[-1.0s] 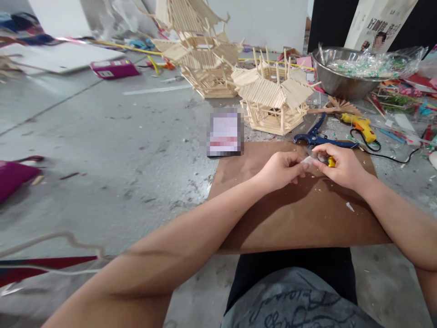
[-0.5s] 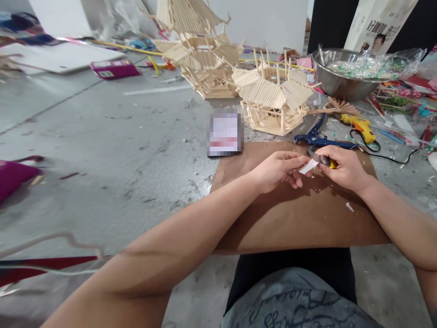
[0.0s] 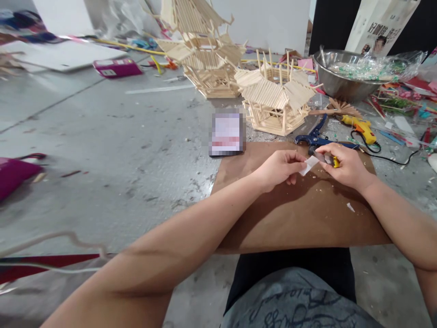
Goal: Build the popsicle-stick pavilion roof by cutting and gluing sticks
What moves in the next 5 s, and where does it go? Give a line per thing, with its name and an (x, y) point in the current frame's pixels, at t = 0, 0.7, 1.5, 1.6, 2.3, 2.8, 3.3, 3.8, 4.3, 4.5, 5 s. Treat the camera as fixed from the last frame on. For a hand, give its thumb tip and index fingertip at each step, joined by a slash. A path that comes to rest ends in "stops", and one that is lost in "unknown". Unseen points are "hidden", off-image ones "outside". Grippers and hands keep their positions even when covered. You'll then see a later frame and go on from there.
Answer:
yellow utility knife: (333, 160) (331, 160) hidden hidden hidden (359, 148) (335, 154) (328, 156) stops
small white strip: (309, 165) (308, 165) (300, 162) (300, 162) (296, 157) (303, 168) stops
small white strip: hidden hidden hidden hidden hidden (326, 140) (310, 161) (302, 159) (300, 159) (301, 158) (303, 158)
left hand: (306, 166)/(307, 167) (305, 165)/(302, 169) (296, 164)/(294, 165) (296, 163)/(293, 165) (292, 159)/(290, 156) (304, 156)/(302, 148) (309, 166)/(311, 168) (305, 158)/(308, 159) (301, 156)/(309, 151) (301, 157)/(310, 150) (306, 158)/(313, 155)
right hand: (322, 164)/(315, 156) (321, 159)/(320, 159) (390, 124)/(393, 120) unknown

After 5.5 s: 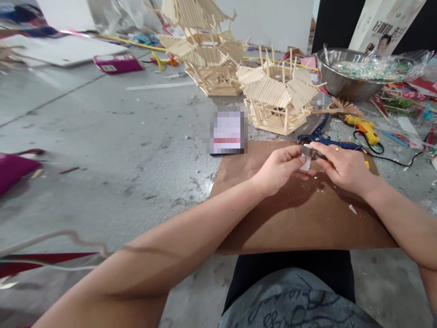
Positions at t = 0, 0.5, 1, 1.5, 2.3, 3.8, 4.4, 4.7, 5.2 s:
yellow utility knife: (332, 158) (334, 160) (330, 156) (348, 168) stops
small white strip: (306, 159) (304, 157) (272, 128) (278, 126) (276, 117) (290, 157) (287, 158) stops
left hand: (311, 160)/(316, 156) (308, 158)/(310, 157) (278, 131)/(283, 129) (279, 128)/(283, 118) (269, 123)/(268, 120) (292, 158)/(289, 152) (284, 149)/(282, 153) stops
right hand: (319, 161)/(310, 145) (322, 160)/(317, 145) (325, 157)/(326, 152) (310, 143)/(310, 146) (284, 119)/(286, 123) (364, 130)/(362, 130) (376, 127)/(374, 127) (381, 133)/(379, 131) (364, 145)/(363, 145)

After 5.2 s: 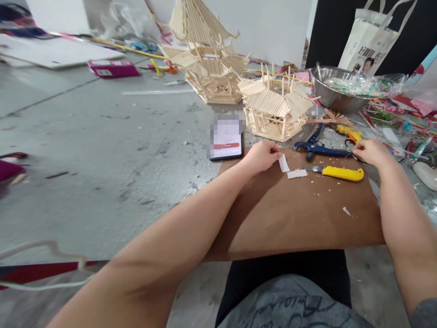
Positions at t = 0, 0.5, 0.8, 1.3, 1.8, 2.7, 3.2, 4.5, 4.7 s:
blue cutting pliers: (316, 148) (316, 148) (317, 148) (324, 149) (326, 149) (319, 154) stops
yellow hot glue gun: (351, 134) (351, 134) (351, 134) (351, 134) (351, 134) (351, 134) (354, 126) stops
brown fan-shaped wooden piece: (331, 118) (331, 118) (331, 118) (331, 118) (331, 118) (331, 118) (331, 118) (329, 119) (322, 135)
right hand: (355, 152)/(354, 152) (357, 155)/(356, 155) (346, 155)/(340, 150) (349, 153)/(346, 149) (350, 158)/(350, 157) (355, 138)/(359, 139) (359, 136)/(362, 135) (330, 133)/(323, 138) (326, 129)/(320, 131)

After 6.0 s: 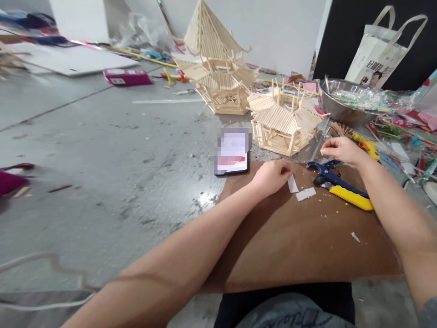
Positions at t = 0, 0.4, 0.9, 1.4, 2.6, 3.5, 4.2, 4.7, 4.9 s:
small white strip: (292, 183) (292, 183) (292, 183) (292, 184) (312, 183) stops
smartphone: (233, 152) (233, 152) (233, 152) (233, 152) (227, 153) (217, 152) stops
left hand: (287, 174)/(289, 175) (287, 173)/(290, 176) (286, 173)/(289, 176) (287, 173)/(289, 175) (271, 162)/(260, 160) (296, 179)/(292, 179) (294, 179)/(293, 177) (294, 178)/(295, 179) (296, 176)/(296, 176)
right hand: (321, 152)/(322, 153) (328, 143)/(321, 140) (327, 136)/(324, 136) (319, 132)/(315, 129) (323, 135)/(323, 134) (327, 127)/(327, 130) (326, 135)/(322, 133) (327, 131)/(328, 130) (337, 132)/(337, 130)

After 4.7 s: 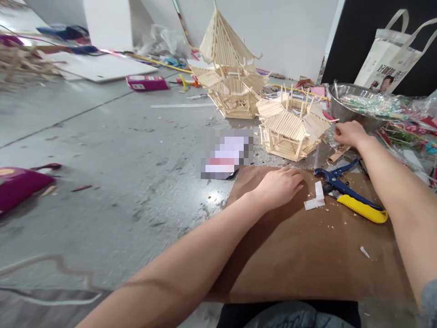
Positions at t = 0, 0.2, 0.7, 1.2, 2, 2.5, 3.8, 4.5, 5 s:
blue cutting pliers: (337, 181) (337, 181) (337, 181) (337, 181) (337, 181) (340, 186) (376, 194) (360, 184) (341, 197)
short wooden stick: hidden (344, 133) (314, 188) (316, 181) (298, 161) (303, 164) (320, 171) (319, 169) (327, 179)
left hand: (301, 185)/(302, 185) (303, 183)/(303, 182) (315, 192)/(313, 192) (312, 187)/(313, 186) (295, 165)/(298, 171) (300, 169)/(298, 176) (317, 177)/(314, 191) (314, 175)/(312, 186) (323, 185)/(316, 197)
right hand: (336, 136)/(337, 135) (346, 138)/(346, 135) (316, 192)/(315, 192) (321, 182)/(319, 182) (355, 187)/(359, 185) (340, 186)/(343, 186) (354, 201)/(332, 188) (350, 189)/(351, 170) (339, 200)/(332, 182)

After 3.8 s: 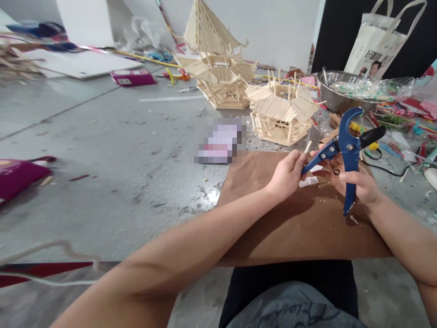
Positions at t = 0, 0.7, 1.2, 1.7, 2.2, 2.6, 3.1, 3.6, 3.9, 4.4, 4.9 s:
blue cutting pliers: (347, 148) (340, 150) (324, 164) stops
short wooden stick: (307, 149) (306, 146) (314, 156) (316, 156) (316, 156) (317, 157) (315, 158) (316, 161) (317, 161) (316, 159) (316, 157)
left hand: (305, 155)/(303, 168) (302, 152)/(301, 163) (311, 161)/(306, 173) (312, 164)/(307, 175) (312, 164)/(306, 175) (312, 167)/(311, 169) (305, 167)/(310, 173) (313, 168)/(307, 181) (314, 168)/(307, 182) (311, 167)/(306, 176) (315, 165)/(307, 176)
right hand: (337, 169)/(319, 162) (338, 166)/(338, 149) (328, 177)/(322, 161) (328, 178)/(323, 164) (328, 177)/(324, 167) (328, 178)/(327, 168) (327, 177)/(323, 162) (328, 180)/(322, 163) (328, 180)/(322, 164) (328, 178)/(325, 168) (327, 177)/(322, 163)

